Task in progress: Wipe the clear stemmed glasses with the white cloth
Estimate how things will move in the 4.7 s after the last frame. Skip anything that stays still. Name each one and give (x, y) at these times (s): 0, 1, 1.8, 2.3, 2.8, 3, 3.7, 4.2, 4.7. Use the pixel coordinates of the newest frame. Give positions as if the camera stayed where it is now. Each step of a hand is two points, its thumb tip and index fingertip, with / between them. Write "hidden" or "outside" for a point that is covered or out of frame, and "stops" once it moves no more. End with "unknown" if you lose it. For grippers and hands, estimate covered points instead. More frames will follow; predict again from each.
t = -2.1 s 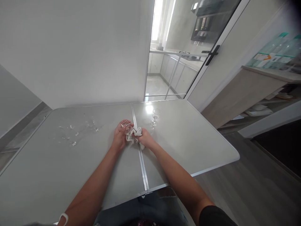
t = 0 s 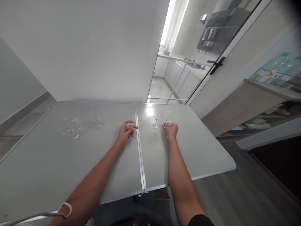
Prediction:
white cloth: (169, 124) (170, 132) (154, 125) (139, 133) (140, 132) (141, 130) (140, 130) (139, 137) (141, 138)
clear stemmed glass: (97, 121) (92, 123) (128, 131) (133, 135) (129, 140) (133, 134) (132, 134) (134, 140) (137, 140)
left hand: (134, 127)/(133, 123) (106, 123)/(89, 120) (131, 136)/(128, 127) (134, 141)/(133, 131) (131, 135)/(136, 138) (133, 137)/(133, 131) (133, 140)/(131, 129) (136, 142)/(136, 135) (136, 143)/(136, 136)
right hand: (165, 123)/(167, 125) (167, 127)/(175, 126) (155, 123)/(157, 125) (138, 131)/(137, 125) (140, 130)/(137, 125) (141, 127)/(140, 128) (141, 130)/(141, 126) (139, 138)/(135, 131) (141, 137)/(136, 130)

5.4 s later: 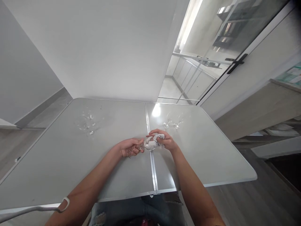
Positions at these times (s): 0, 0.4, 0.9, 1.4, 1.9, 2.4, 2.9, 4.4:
white cloth: (153, 142) (154, 136) (155, 139) (155, 136) (155, 139) (149, 134) (149, 143) (151, 128)
clear stemmed glass: (145, 145) (149, 137) (146, 144) (150, 137) (146, 145) (146, 138) (149, 144) (152, 135)
left hand: (145, 139)/(145, 147) (146, 140)/(147, 133) (146, 138)/(147, 145) (147, 140)/(148, 133) (145, 139)/(145, 147) (142, 141)/(142, 142) (145, 145)/(145, 147) (146, 139)/(146, 139)
right hand: (157, 138)/(150, 134) (155, 129)/(151, 126) (157, 135)/(153, 133) (155, 128)/(152, 126) (156, 135)/(153, 133) (149, 137)/(145, 134) (150, 135)/(147, 140) (159, 125)/(155, 125)

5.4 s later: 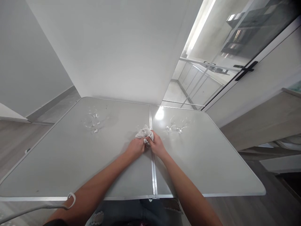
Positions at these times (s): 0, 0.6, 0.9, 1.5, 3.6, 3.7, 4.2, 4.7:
white cloth: (145, 134) (147, 146) (146, 139) (144, 147) hidden (150, 130) (149, 134) (149, 139)
clear stemmed glass: (145, 134) (146, 136) (141, 134) (143, 135) (137, 128) (137, 129) (140, 135) (140, 136)
left hand: (143, 143)/(144, 145) (141, 134)/(146, 127) (143, 135)/(142, 127) (140, 133)/(143, 126) (139, 133)/(137, 124) (142, 134)/(136, 124) (148, 137)/(143, 133) (147, 137)/(142, 132)
right hand: (146, 136)/(146, 136) (149, 140)/(147, 142) (144, 139)/(144, 137) (144, 144)/(144, 144) unknown

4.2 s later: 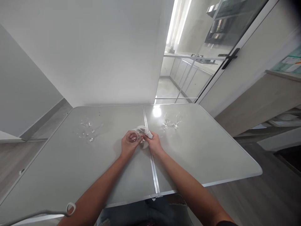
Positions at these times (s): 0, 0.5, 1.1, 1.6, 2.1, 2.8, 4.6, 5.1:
white cloth: (145, 134) (145, 140) (149, 146) (145, 147) (197, 134) (192, 132) (127, 143) (144, 135)
clear stemmed glass: (135, 137) (135, 138) (129, 131) (141, 137) (216, 118) (190, 118) (186, 120) (186, 120)
clear stemmed glass: (87, 135) (87, 135) (87, 135) (87, 135) (87, 135) (87, 135) (124, 133) (131, 126)
left hand: (143, 137)/(138, 135) (142, 138)/(137, 134) (137, 133)/(132, 128) (145, 141)/(143, 134) (142, 138)/(146, 141) (143, 137)/(147, 140) (120, 127)/(130, 132) (130, 131)/(133, 129)
right hand: (143, 134)/(143, 133) (141, 136)/(142, 137) (146, 134)/(147, 137) (142, 143)/(139, 141) (192, 121)/(192, 122) (186, 124)/(186, 126) (122, 126)/(126, 127) (151, 122)/(147, 126)

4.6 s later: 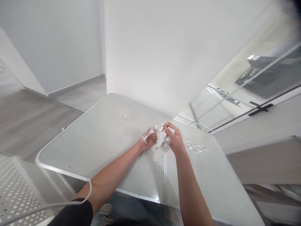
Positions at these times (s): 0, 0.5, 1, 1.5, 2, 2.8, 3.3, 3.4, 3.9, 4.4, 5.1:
white cloth: (162, 144) (167, 143) (172, 140) (173, 144) (172, 144) (172, 145) (173, 145) (173, 146) (174, 142) (177, 138) (176, 146)
clear stemmed glass: (151, 132) (163, 130) (167, 141) (172, 144) (170, 143) (169, 142) (171, 147) (171, 147) (171, 140) (170, 139) (174, 146)
left hand: (152, 127)/(158, 134) (160, 134)/(159, 133) (160, 143)/(159, 141) (165, 142)/(157, 147) (162, 144)/(160, 143) (163, 144)/(160, 144) (165, 144)/(162, 150) (164, 144)/(163, 150) (162, 142)/(159, 141) (161, 141)/(159, 141) (165, 145)/(161, 150)
right hand: (163, 128)/(164, 130) (179, 135)/(172, 136) (173, 140)/(173, 135) (179, 141)/(174, 134) (174, 144)/(173, 131) (173, 142)/(174, 130) (170, 144)/(171, 136) (169, 146)/(172, 137) (181, 136)/(180, 134) (178, 142)/(177, 131) (177, 145)/(173, 137)

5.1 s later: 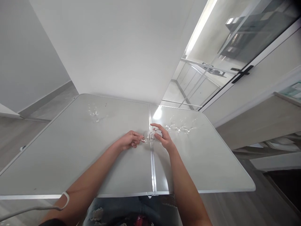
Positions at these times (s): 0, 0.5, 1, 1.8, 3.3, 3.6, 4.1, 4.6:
left hand: (144, 137)/(142, 143) (144, 138)/(143, 137) (143, 136)/(143, 143) (145, 135)/(144, 141) (148, 137)/(146, 143) (146, 139)/(146, 142) (148, 136)/(144, 143) (147, 144)/(146, 146)

